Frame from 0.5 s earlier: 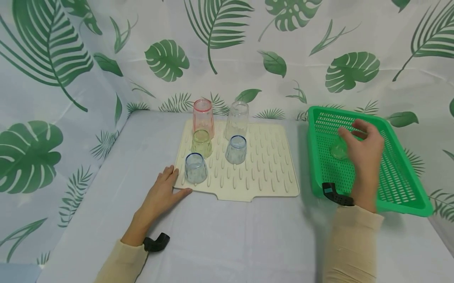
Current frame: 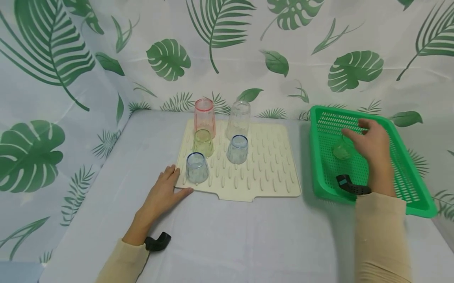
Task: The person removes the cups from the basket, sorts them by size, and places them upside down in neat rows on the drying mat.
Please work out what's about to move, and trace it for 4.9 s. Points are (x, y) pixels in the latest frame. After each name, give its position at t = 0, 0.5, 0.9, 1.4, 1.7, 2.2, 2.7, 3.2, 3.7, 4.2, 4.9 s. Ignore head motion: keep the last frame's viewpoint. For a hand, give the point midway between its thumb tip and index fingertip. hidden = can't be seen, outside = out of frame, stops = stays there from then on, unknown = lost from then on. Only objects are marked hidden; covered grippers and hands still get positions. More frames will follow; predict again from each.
yellow-green glass cup: (345, 147) (345, 147) (345, 147) (346, 147) (341, 148) (336, 148) (334, 149) (336, 148) (343, 137) (346, 120) (319, 118)
right hand: (360, 123) (363, 128) (361, 134) (358, 136) (357, 138) (352, 141) (349, 145) (351, 143) (357, 132) (360, 116) (335, 115)

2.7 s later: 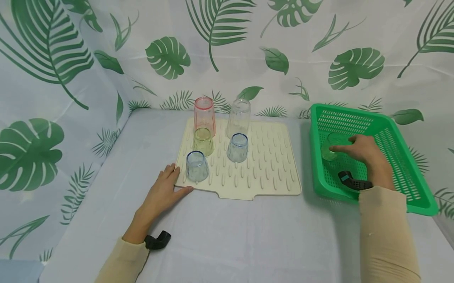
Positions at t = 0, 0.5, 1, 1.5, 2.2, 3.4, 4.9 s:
yellow-green glass cup: (335, 146) (337, 146) (343, 135) (348, 118) (321, 116) (300, 125) (249, 146)
right hand: (349, 143) (352, 140) (358, 130) (360, 114) (336, 112) (313, 120) (260, 143)

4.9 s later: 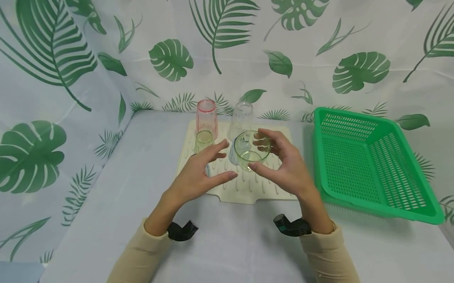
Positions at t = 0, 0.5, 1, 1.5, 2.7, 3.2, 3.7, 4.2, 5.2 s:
yellow-green glass cup: (251, 150) (244, 154) (237, 162) (233, 163) (244, 156) (247, 156) (249, 156) (244, 156) (240, 170)
left hand: (240, 157) (244, 161) (242, 163) (242, 165) (238, 166) (234, 161) (202, 144) (189, 152) (196, 174)
right hand: (262, 148) (253, 154) (247, 162) (243, 168) (260, 153) (263, 150) (262, 149) (253, 151) (246, 164)

